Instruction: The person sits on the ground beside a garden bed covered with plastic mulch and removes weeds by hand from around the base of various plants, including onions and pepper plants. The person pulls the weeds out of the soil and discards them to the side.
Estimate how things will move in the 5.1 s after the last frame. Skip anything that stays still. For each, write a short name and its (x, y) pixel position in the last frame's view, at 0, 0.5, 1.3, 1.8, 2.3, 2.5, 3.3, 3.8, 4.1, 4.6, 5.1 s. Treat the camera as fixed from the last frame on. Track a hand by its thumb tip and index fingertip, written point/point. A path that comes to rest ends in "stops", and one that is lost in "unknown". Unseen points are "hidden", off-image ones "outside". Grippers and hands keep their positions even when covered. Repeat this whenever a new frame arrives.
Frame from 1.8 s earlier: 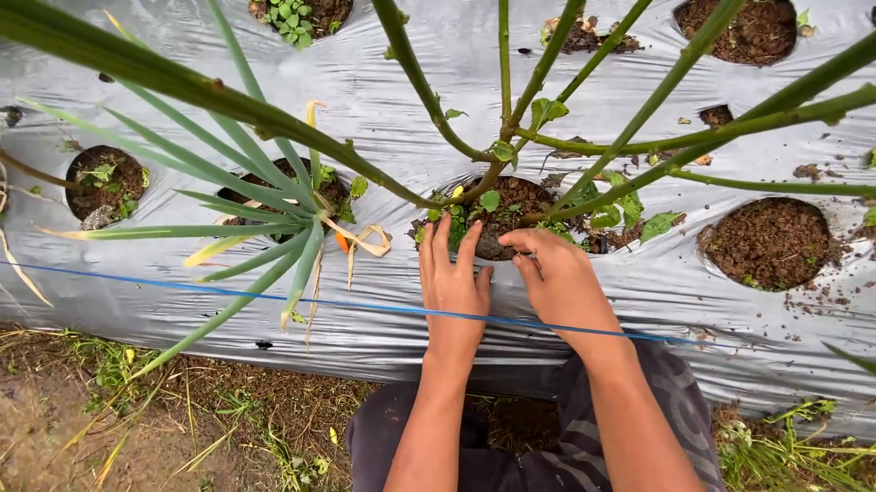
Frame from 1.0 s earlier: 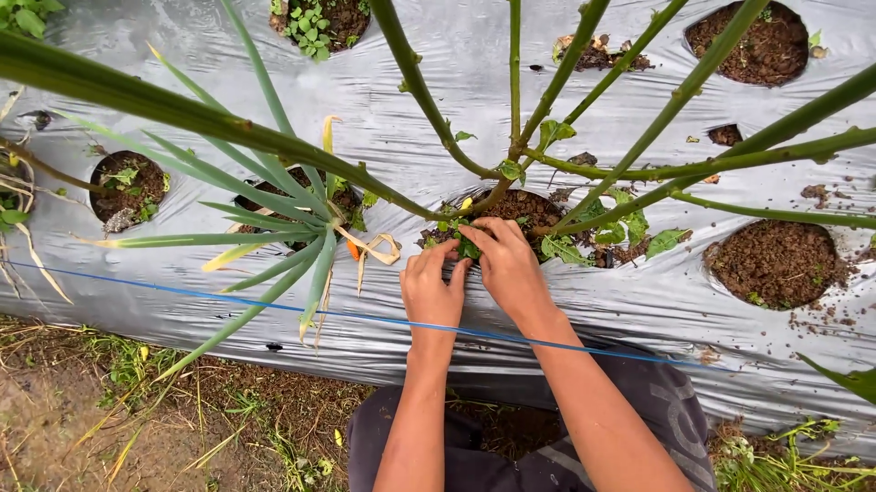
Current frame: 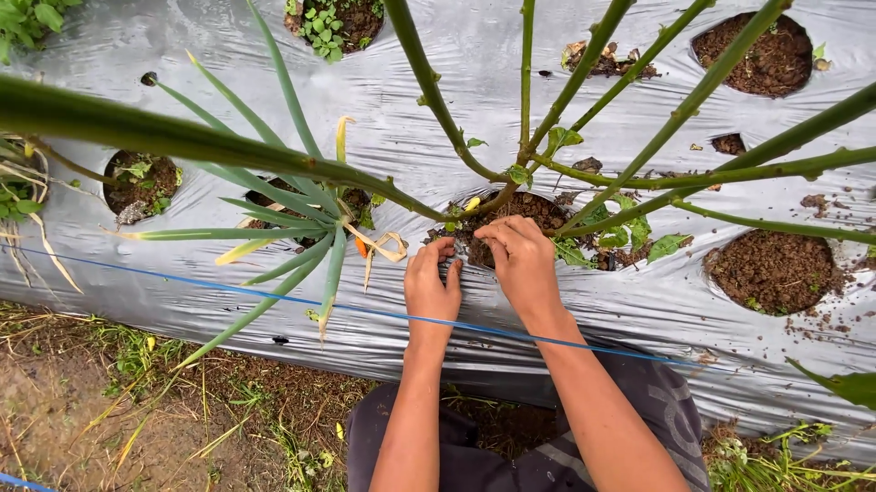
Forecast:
bunch of small green weeds: hidden hidden (566, 255) (582, 257) (557, 264) (591, 265) (590, 269) (607, 266) (578, 266) (567, 261) (562, 258)
left hand: (458, 264)/(452, 243) (465, 251)/(461, 236) (524, 264)/(530, 248) (537, 272)/(539, 250) (516, 278)/(515, 244) (519, 275)/(512, 247) (517, 271)/(514, 252) (493, 261)/(489, 245) (516, 249)/(517, 230) (519, 238)/(525, 233) (489, 282)/(495, 283)
right hand: (491, 234)/(478, 233) (535, 277)/(523, 273) (559, 251)/(565, 242) (562, 252)/(564, 248) (534, 266)/(536, 258) (583, 259)/(584, 253) (578, 274)/(587, 256) (590, 262)/(588, 251) (562, 266)/(559, 254) (551, 263)/(548, 253) (543, 252)/(547, 240)

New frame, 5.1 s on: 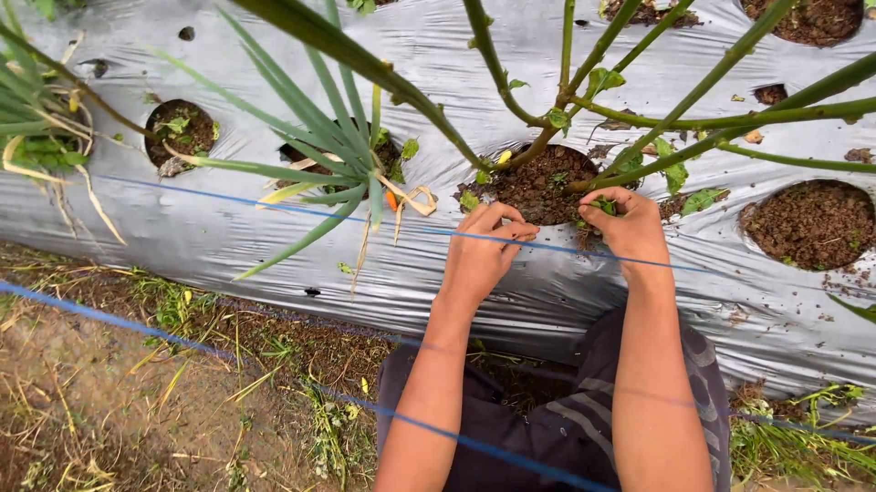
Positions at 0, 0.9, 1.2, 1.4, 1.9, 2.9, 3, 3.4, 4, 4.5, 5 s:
bunch of small green weeds: (601, 209) (544, 282) (487, 383) (489, 436) outside hidden hidden hidden hidden hidden hidden
left hand: (527, 230)/(534, 230) (527, 312)/(525, 315) (502, 367)/(494, 380) (462, 398)/(455, 410) (526, 461)/(476, 423) (375, 306)/(371, 278) (358, 279)/(358, 260) (380, 233)/(377, 219) (394, 227)/(391, 218) (394, 195)/(362, 179) (373, 181)/(358, 161)
right hand: (579, 206)/(584, 195) (522, 286)/(523, 274) (490, 405)/(497, 408) (491, 476)/(477, 426) (457, 368)/(449, 366) (429, 315)/(431, 270) (423, 318)/(436, 267) (415, 320)/(439, 277) (402, 299)/(428, 281) (410, 198)/(405, 185) (425, 185)/(418, 180)

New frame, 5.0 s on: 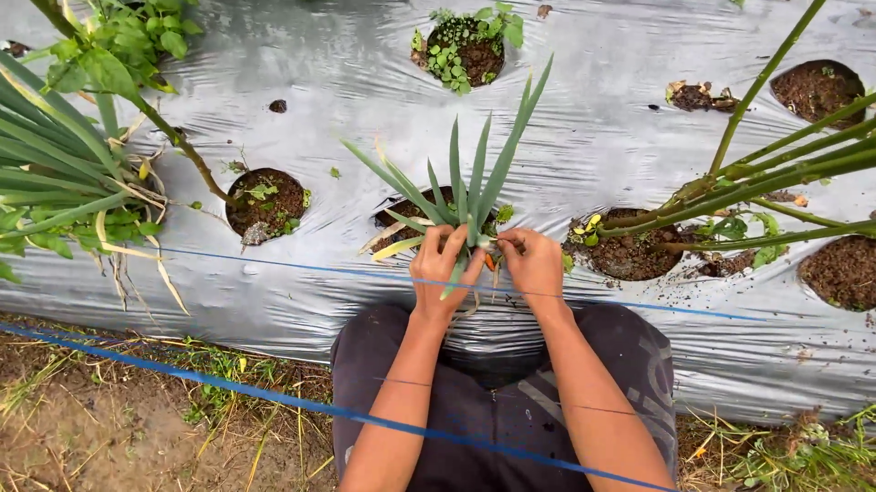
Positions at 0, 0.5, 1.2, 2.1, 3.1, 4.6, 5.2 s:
left hand: (477, 244)/(470, 228) (476, 239)/(461, 219) (480, 231)/(467, 207) (467, 229)/(458, 206) (472, 230)/(461, 209) (465, 240)/(451, 208) (459, 232)/(447, 204)
right hand: (504, 242)/(498, 238) (495, 243)/(487, 231) (485, 238)/(479, 227) (507, 239)/(502, 229) (496, 223)/(491, 221) (478, 252)/(478, 252) (483, 256)/(484, 264)

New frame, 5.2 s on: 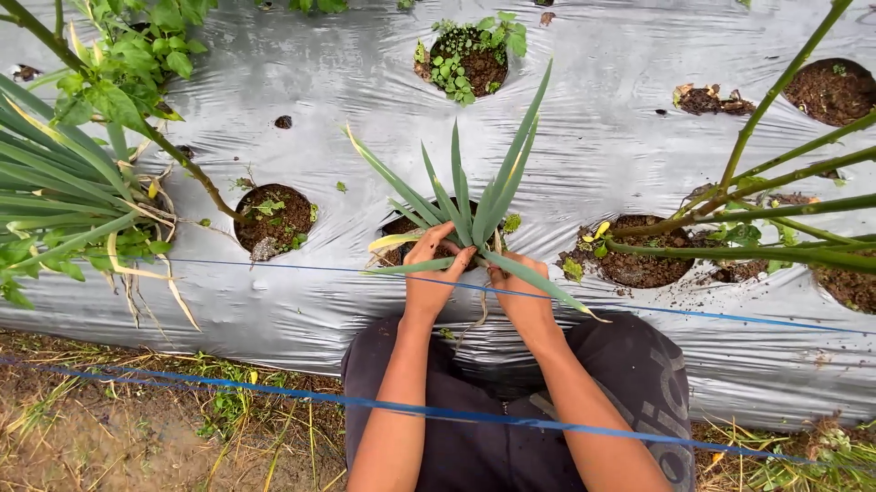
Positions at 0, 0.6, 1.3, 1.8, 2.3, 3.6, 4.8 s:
curled dry tan onion leaves: (482, 312) (501, 369) (495, 346) stops
long yellowed onion leaf: (393, 242) (393, 242) (392, 254) (388, 255) (381, 259) (396, 254) (381, 247)
withered yellow onion leaf tip: (520, 166) (520, 166) (520, 166) (520, 166) (520, 166) hidden (521, 190)
left hand: (466, 247)/(454, 220) (431, 266)/(425, 246) (441, 250)/(446, 271) (438, 247)/(444, 249) (420, 249)/(430, 248) (451, 255)/(446, 270) (440, 234)/(438, 229)
right hand: (491, 269)/(492, 276) (494, 333)/(492, 311) (459, 263)/(481, 271) (467, 251)/(479, 275) (469, 246)/(479, 275) (462, 256)/(477, 272) (515, 189)/(512, 197)

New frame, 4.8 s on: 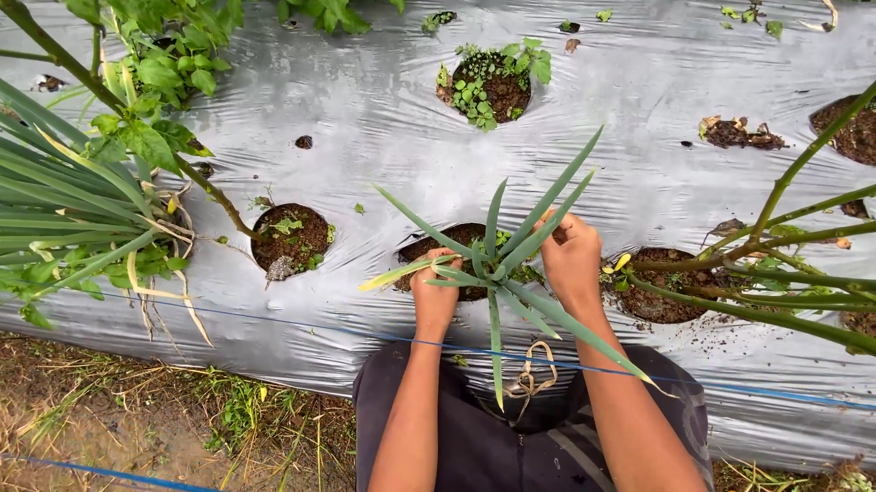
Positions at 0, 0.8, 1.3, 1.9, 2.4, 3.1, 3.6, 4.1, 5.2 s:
long yellowed onion leaf: (397, 275) (423, 280) (414, 279) (379, 294) (391, 279) (385, 290) stops
small orange chili pepper: hidden (519, 312) (519, 312) (519, 312) hidden hidden hidden hidden (518, 365)
small leafy weed clump: hidden hidden hidden (410, 248) (418, 265) (416, 268) (410, 269) (486, 398) (495, 384)
withered yellow onion leaf tip: (542, 225) (577, 188) (536, 270) (529, 274) hidden hidden hidden hidden hidden
left hand: (456, 260)/(454, 256) (455, 263)/(457, 254) (445, 263)/(447, 256) (415, 258)/(426, 258) (450, 297)/(439, 284) (431, 281)/(426, 279) (417, 270)/(417, 277) (487, 400)/(489, 373) (503, 381)/(510, 370)
right hand: (535, 222)/(531, 230) (585, 196)/(579, 207) (538, 273)/(538, 277) (531, 280)/(532, 284) (481, 322)/(487, 310) (463, 293)/(453, 275) (479, 298)/(473, 293) (504, 351)/(494, 338) (523, 286)/(515, 287)

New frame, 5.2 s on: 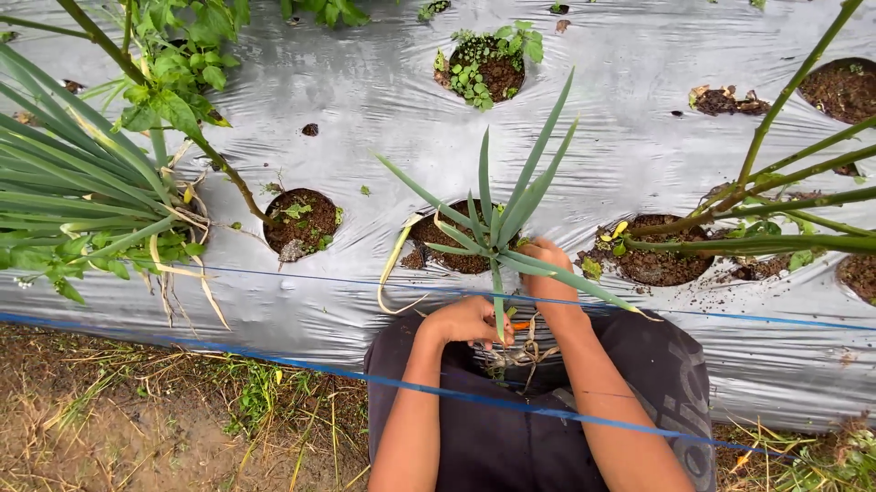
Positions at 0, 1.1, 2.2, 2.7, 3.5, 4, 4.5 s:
curled dry tan onion leaves: (527, 353) (499, 392) (501, 396) (501, 396) (501, 396) (501, 396) hidden
long yellowed onion leaf: (391, 258) (391, 258) (391, 258) (391, 258) (344, 371) (366, 359) hidden
small orange chili pepper: (520, 325) (520, 378) (508, 432) hidden hidden hidden hidden
small leafy weed clump: (498, 342) (492, 445) (492, 445) hidden hidden hidden hidden
left hand: (506, 344)/(513, 335) (462, 337)/(474, 328) (436, 390)/(438, 380) (358, 312)/(368, 290) (338, 306)/(353, 271) (276, 260)/(283, 250) (291, 233)/(287, 211)
right hand: (524, 258)/(516, 258) (528, 366)/(521, 353) (457, 362)/(446, 359) (390, 338)/(380, 305) (376, 399)/(368, 402) (329, 268)/(323, 250) (329, 232)/(326, 230)

